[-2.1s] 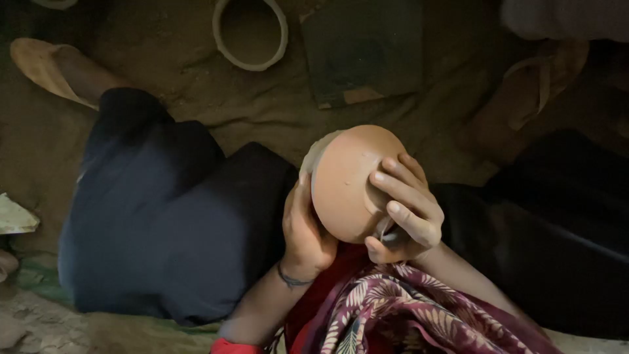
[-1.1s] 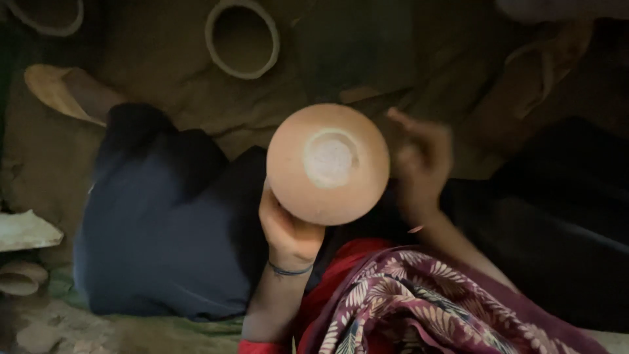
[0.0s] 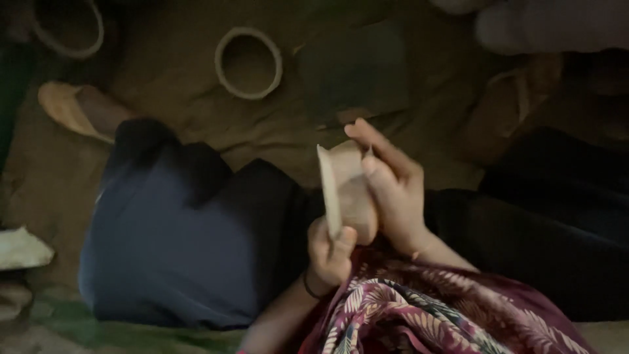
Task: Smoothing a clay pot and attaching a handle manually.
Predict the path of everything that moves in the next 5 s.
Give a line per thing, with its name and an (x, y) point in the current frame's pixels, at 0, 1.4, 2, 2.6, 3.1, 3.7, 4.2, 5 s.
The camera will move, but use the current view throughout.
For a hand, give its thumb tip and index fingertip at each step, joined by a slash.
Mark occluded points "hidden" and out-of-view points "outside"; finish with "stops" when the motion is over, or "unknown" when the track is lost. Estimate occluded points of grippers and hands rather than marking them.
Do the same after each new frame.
orange and grey clay pot: (348, 193) (347, 193) (349, 183) (349, 176) (350, 175) (348, 186) (347, 177) (345, 174)
small grey ring tool: hidden (374, 224) (364, 217) (356, 209) (357, 210) (371, 212) (366, 201) (359, 206)
left hand: (355, 233)/(359, 218) (327, 209)/(331, 222) (329, 202)/(329, 221) (328, 199)/(332, 217) (326, 198)/(331, 219) (318, 196)/(324, 220) (321, 197)/(322, 220) (324, 196)/(329, 214)
right hand: (370, 162)/(355, 133) (346, 232)/(362, 185) (340, 217)/(350, 186) (336, 210)/(349, 173) (333, 212)/(348, 175) (342, 230)/(363, 181) (345, 207)/(364, 168) (340, 213)/(352, 172)

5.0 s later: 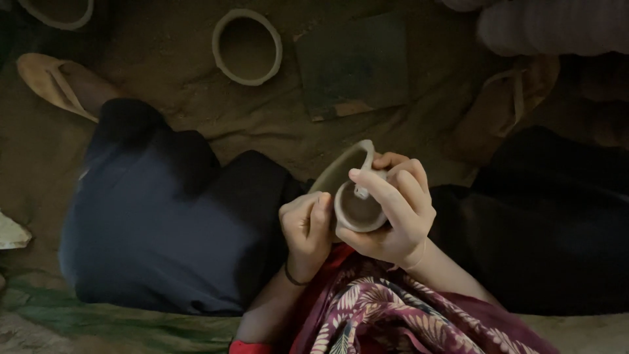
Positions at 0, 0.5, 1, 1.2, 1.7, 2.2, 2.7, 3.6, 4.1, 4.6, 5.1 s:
orange and grey clay pot: (346, 171) (349, 171) (340, 178) (330, 174) (338, 181) (336, 178) (341, 181) (344, 188) (336, 185) (341, 182) (350, 173)
small grey ring tool: (362, 205) (359, 207) (360, 216) (383, 209) (374, 225) (360, 204) (362, 224) (375, 205) (368, 217) (389, 212) (418, 204)
left hand: (323, 193)/(327, 212) (322, 191)/(328, 211) (308, 184)/(310, 204) (287, 184)/(295, 204) (307, 190)/(307, 211) (322, 193)/(318, 215) (294, 181)/(305, 209) (313, 195)/(315, 217) (321, 199)/(316, 221) (276, 191)/(289, 215) (374, 223)/(345, 226)
right hand: (341, 211)/(357, 170) (319, 210)/(366, 172) (341, 213)/(350, 178) (354, 218)/(377, 173) (343, 242)/(368, 188) (341, 217)/(350, 171) (337, 243)/(365, 179) (342, 214)/(370, 163) (345, 225)/(365, 182) (401, 163)/(401, 143) (400, 213)/(435, 146)

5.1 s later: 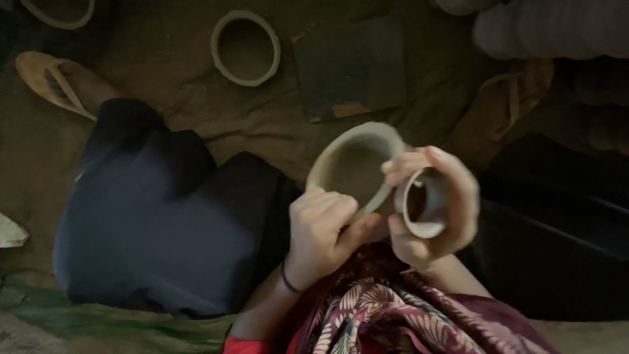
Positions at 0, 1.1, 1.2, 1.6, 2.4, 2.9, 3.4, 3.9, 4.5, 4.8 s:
orange and grey clay pot: (356, 172) (350, 184) (349, 183) (332, 180) (340, 183) (345, 185) (310, 171) (345, 180) stops
small grey ring tool: (425, 203) (368, 212) (367, 210) (383, 233) (361, 222) (357, 216) (364, 206) (363, 214) (373, 228) (369, 228)
left hand: (379, 221)/(349, 225) (327, 195)/(334, 216) (325, 196)/(329, 220) (287, 188)/(300, 203) (301, 190)/(307, 213) (293, 181)/(310, 210) (290, 186)/(277, 167) (295, 176)/(333, 188) (290, 172)/(331, 173) (292, 176)/(333, 191)
right hand: (406, 211)/(442, 145) (350, 207)/(364, 174) (349, 208)/(364, 171) (364, 234)/(382, 197) (346, 224)/(357, 181) (333, 219)/(355, 178) (353, 214)/(366, 183) (332, 225)/(355, 180) (350, 216)/(364, 191) (350, 212)/(369, 194)

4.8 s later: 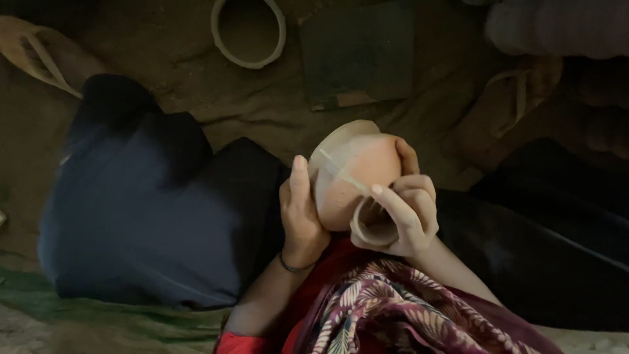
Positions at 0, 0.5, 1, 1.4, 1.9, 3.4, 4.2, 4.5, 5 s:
orange and grey clay pot: (354, 175) (350, 166) (345, 160) (338, 150) (335, 149) (341, 176) (338, 176) (346, 171) (342, 169)
small grey ring tool: (376, 221) (353, 218) (349, 211) (347, 219) (372, 214) (389, 228) (393, 230) (368, 230) (361, 230)
left hand: (295, 165)/(336, 181) (287, 160)/(325, 160) (288, 168)/(331, 165) (283, 160)/(317, 155) (273, 152)/(302, 136) (312, 210)/(340, 173) (289, 190)/(325, 161) (330, 223)/(360, 185) (346, 224)/(368, 190)
right hand: (356, 204)/(378, 186) (329, 211)/(356, 186) (324, 208)/(349, 181) (322, 217)/(343, 189) (351, 209)/(369, 185) (362, 230)/(376, 183) (365, 238)/(372, 208) (341, 221)/(346, 205) (344, 224)/(336, 194)

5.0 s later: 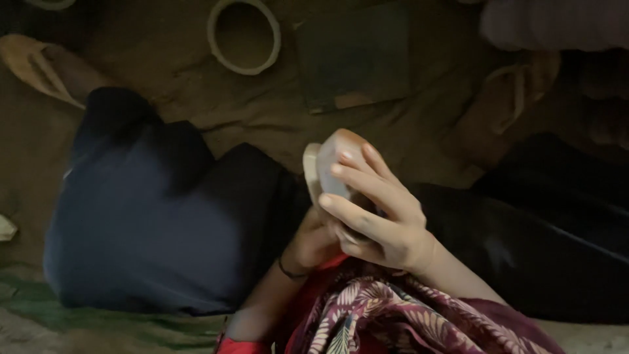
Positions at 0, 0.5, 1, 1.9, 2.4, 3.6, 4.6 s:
orange and grey clay pot: (336, 172) (332, 184) (322, 167) (343, 188) (333, 177) (367, 203) (354, 178)
small grey ring tool: (354, 232) hidden hidden (389, 244) (374, 246) hidden (387, 221)
left hand: (343, 227)/(366, 193) (353, 244)/(364, 204) (267, 206)/(315, 166) (339, 254)/(359, 213) (265, 189)/(312, 160) (369, 262)/(377, 253) (318, 195)/(348, 186)
right hand: (337, 227)/(328, 197) (351, 196)/(340, 167) (356, 247)/(344, 234) (374, 232)/(389, 206) (355, 239)/(371, 221) (363, 158)/(351, 156) (374, 212)/(400, 185)

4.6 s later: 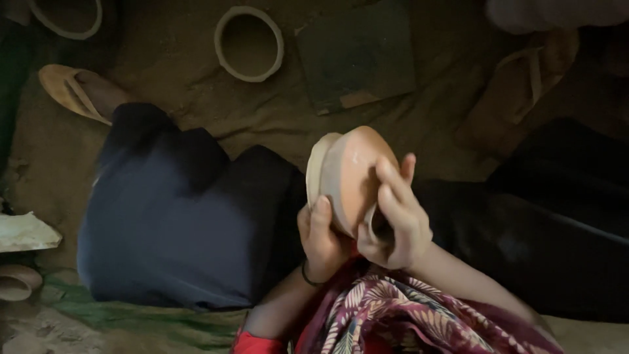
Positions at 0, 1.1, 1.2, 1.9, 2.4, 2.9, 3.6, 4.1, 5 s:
orange and grey clay pot: (350, 181) (327, 167) (335, 160) (335, 174) (332, 197) (331, 196) (361, 213) (355, 229) (322, 174)
small grey ring tool: (381, 224) (320, 232) (315, 233) (372, 165) (409, 121) (415, 172) (431, 178) (402, 230) (363, 216)
left hand: (317, 200)/(348, 188) (288, 177)/(316, 164) (287, 179)/(317, 161) (318, 205)/(337, 191) (321, 210)/(340, 195) (298, 212)/(329, 185) (309, 236)/(340, 191) (323, 234)/(357, 211) (284, 199)/(317, 171)
right hand: (370, 215)/(391, 187) (307, 238)/(312, 204) (304, 236)/(306, 193) (346, 202)/(356, 172) (419, 117)/(399, 111) (424, 201)/(401, 145) (445, 193)/(423, 159) (386, 258)/(369, 237) (355, 242)/(341, 202)

